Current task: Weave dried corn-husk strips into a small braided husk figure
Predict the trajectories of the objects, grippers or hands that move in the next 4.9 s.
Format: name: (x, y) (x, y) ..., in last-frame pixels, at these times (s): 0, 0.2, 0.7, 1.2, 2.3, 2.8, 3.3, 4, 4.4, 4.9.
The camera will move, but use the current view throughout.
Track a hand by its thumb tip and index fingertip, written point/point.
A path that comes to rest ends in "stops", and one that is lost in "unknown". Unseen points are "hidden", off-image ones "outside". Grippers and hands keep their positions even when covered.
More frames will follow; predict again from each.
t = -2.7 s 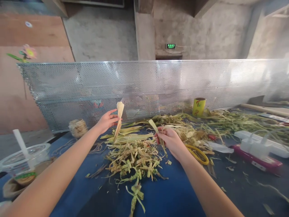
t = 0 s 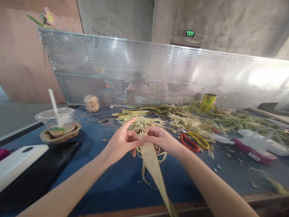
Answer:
wide pale corn husk: (152, 164) (152, 164) (153, 163) (154, 162) (191, 110) (179, 164) (193, 119) (154, 163) (153, 166) (154, 166)
right hand: (141, 136)/(146, 138) (142, 137)/(147, 142) (142, 137)/(146, 141) (142, 133)/(147, 139) (209, 102)/(200, 102) (153, 137)/(154, 145) (186, 94)/(185, 97) (142, 137)/(145, 145) (141, 145)/(142, 151) (142, 147)/(143, 151)

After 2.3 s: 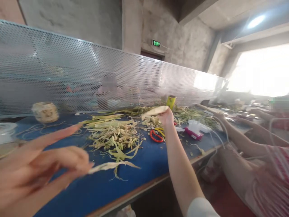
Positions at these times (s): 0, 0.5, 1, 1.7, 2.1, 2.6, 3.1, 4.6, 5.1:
wide pale corn husk: (155, 112) (143, 156) (156, 119) (124, 161) (123, 164) (123, 164) (123, 162) (147, 122) (154, 119)
right hand: (166, 105)/(160, 105) (122, 139)/(123, 146) (150, 100)/(150, 102) (112, 141)/(115, 147) (112, 149)/(113, 154) (113, 150)/(114, 154) (112, 142)/(115, 148) (147, 111)/(148, 115) (163, 109)/(162, 109)

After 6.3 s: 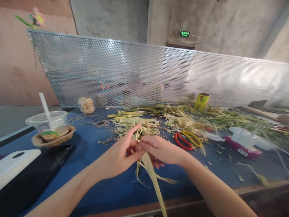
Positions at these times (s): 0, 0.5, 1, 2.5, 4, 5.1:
wide pale corn husk: (151, 172) (150, 175) (155, 177) (146, 176) (150, 171) (189, 119)
left hand: (144, 149)/(141, 124) (140, 152)/(135, 121) (138, 155)/(155, 139) (140, 152)/(126, 119) (141, 149)/(119, 114) unknown
right hand: (141, 145)/(145, 152) (142, 152)/(143, 159) (142, 153)/(147, 157) (144, 152)/(145, 154) (142, 144)/(150, 153) (194, 105)/(191, 107)

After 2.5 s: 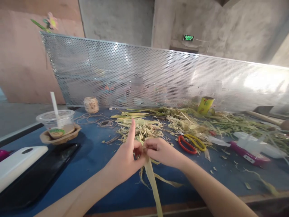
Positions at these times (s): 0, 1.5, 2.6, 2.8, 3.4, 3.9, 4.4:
wide pale corn husk: (152, 178) (156, 173) (194, 123) (203, 112) (203, 109) (161, 149) (146, 160)
thin pale husk strip: hidden hidden hidden hidden (182, 108) (193, 121) hidden
left hand: (145, 153)/(132, 120) (147, 150)/(125, 115) unknown
right hand: (149, 153)/(150, 156) (148, 145)/(156, 154) (199, 108)/(196, 110) (217, 110)/(214, 111) (226, 103)/(220, 111) (160, 123)/(163, 128) (145, 133)/(148, 138)

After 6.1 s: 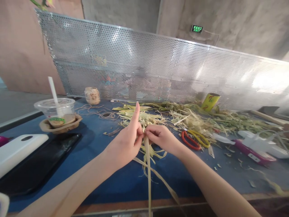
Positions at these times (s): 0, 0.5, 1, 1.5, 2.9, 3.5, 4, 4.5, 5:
wide pale corn husk: (149, 163) (147, 167) (146, 169) (140, 167) (136, 163) (144, 160) (141, 162) (131, 165) (166, 126)
left hand: (142, 135)/(140, 104) (145, 139)/(135, 113) (144, 143)/(134, 116) (143, 140)/(133, 114) (139, 137)/(131, 111) (143, 141)/(134, 114) (140, 143)/(138, 117) (139, 137)/(136, 112) (130, 125)/(124, 106)
right hand: (147, 135)/(150, 141) (145, 136)/(149, 142) (142, 138)/(152, 148) (142, 140)/(150, 146) (141, 135)/(148, 144) (146, 141)/(149, 145) (144, 142)/(149, 146) (144, 141)/(151, 146) (178, 118)/(177, 126)

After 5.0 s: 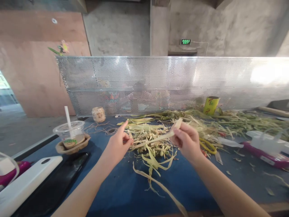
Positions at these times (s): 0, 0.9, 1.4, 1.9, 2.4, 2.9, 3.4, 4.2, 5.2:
wide pale corn husk: (163, 137) (216, 124) (208, 122) (166, 178) (162, 178) (159, 179) (160, 179) (170, 177) (188, 123)
long pale husk strip with a flared end: (162, 186) (162, 186) (162, 186) (162, 186) (140, 160) (151, 180) (152, 173) (155, 178) hidden
thin pale husk strip: (141, 143) (185, 125) (185, 125) hidden hidden hidden hidden hidden hidden
left hand: (133, 138)/(127, 121) (182, 103)/(180, 102) (153, 126)/(148, 115) (128, 164)/(138, 139) (132, 158)/(139, 136) (133, 153)/(126, 131) (128, 161)/(135, 148) (132, 155)/(137, 142) (166, 161)/(161, 129)
right hand: (172, 129)/(173, 136) (230, 110)/(231, 117) (219, 109)/(216, 113) (144, 157)/(147, 163) (139, 158)/(144, 165) (144, 160)/(145, 159) (143, 158)/(145, 162) (147, 168)/(150, 173) (184, 113)/(184, 111)

